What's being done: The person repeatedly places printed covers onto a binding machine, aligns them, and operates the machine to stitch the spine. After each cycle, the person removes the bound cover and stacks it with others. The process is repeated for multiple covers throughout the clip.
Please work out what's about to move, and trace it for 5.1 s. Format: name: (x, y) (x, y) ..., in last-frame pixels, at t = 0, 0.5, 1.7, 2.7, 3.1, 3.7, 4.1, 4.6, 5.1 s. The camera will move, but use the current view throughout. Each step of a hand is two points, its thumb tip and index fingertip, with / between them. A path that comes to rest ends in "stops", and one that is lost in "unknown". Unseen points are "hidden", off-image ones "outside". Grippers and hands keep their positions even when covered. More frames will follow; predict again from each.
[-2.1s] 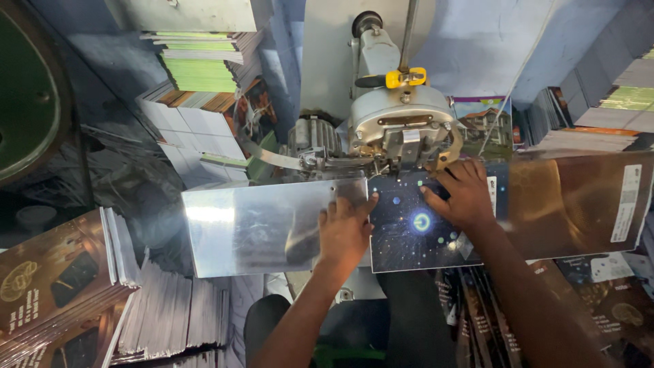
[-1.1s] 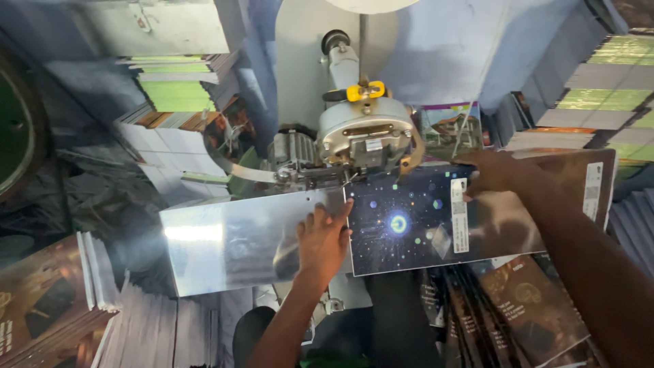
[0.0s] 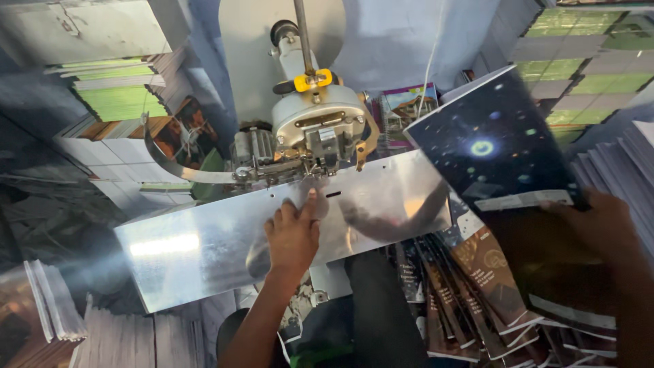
long blue and brown printed booklet: (523, 210) (592, 169) (506, 241) (506, 241) (506, 241) (506, 241) hidden hidden hidden
long blue and brown printed booklet: (15, 317) (15, 317) (15, 317) (15, 317) (15, 317) outside outside outside outside
left hand: (317, 227)/(312, 193) (319, 226)/(314, 194) (315, 226)/(309, 193) (215, 262)/(202, 236) (126, 297)/(101, 276) (66, 342)/outside (60, 348)/(7, 345) outside outside
right hand: (548, 208)/(568, 209) (583, 191)/(586, 180) (416, 197)/(414, 175) (286, 225)/(269, 206) (256, 232)/(245, 204) (244, 238)/(236, 206) (239, 235)/(229, 206) (238, 238)/(229, 206) (126, 338)/(131, 306)

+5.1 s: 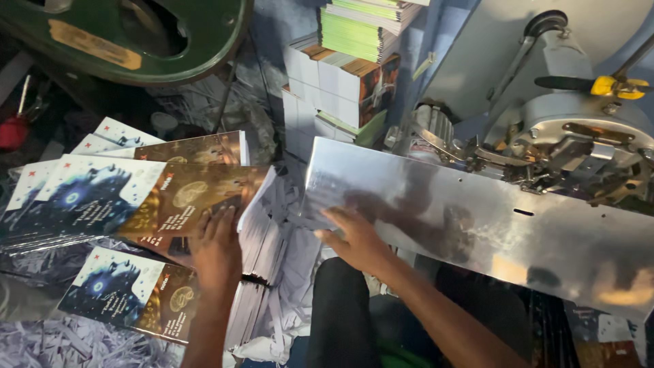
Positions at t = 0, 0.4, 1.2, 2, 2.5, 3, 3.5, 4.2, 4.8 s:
long blue and brown printed booklet: (145, 199) (149, 205) (203, 192) (233, 184) (236, 182) (253, 189) (293, 201) (304, 202) (289, 197)
left hand: (230, 226)/(230, 209) (253, 236)/(252, 214) (266, 184)/(263, 171) (287, 161)/(278, 147) (280, 157)/(271, 148) (309, 163)/(300, 152) (263, 162)/(241, 160) (179, 150)/(165, 149) (146, 189)/(156, 203)
right hand: (321, 234)/(325, 210) (276, 193)/(268, 204) (320, 188)/(317, 167) (346, 184)/(342, 165) (349, 198)/(348, 186) (372, 216)/(370, 203) (416, 233)/(410, 222) (430, 237)/(423, 230) (420, 227)/(414, 223)

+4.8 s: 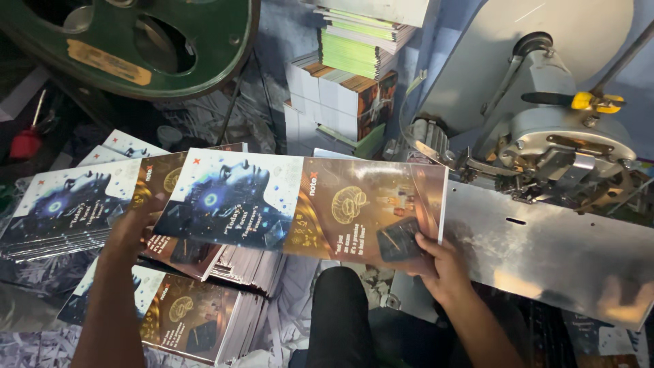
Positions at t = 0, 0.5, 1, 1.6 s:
long blue and brown printed booklet: (294, 205) (286, 196) (263, 195) (242, 200)
left hand: (156, 201)/(165, 215) (124, 189)/(120, 160) (107, 150)/(101, 132) (79, 148)/(73, 134)
right hand: (421, 238)/(416, 233) (437, 215)/(431, 212) (482, 213)/(406, 224) (426, 216)/(407, 219)

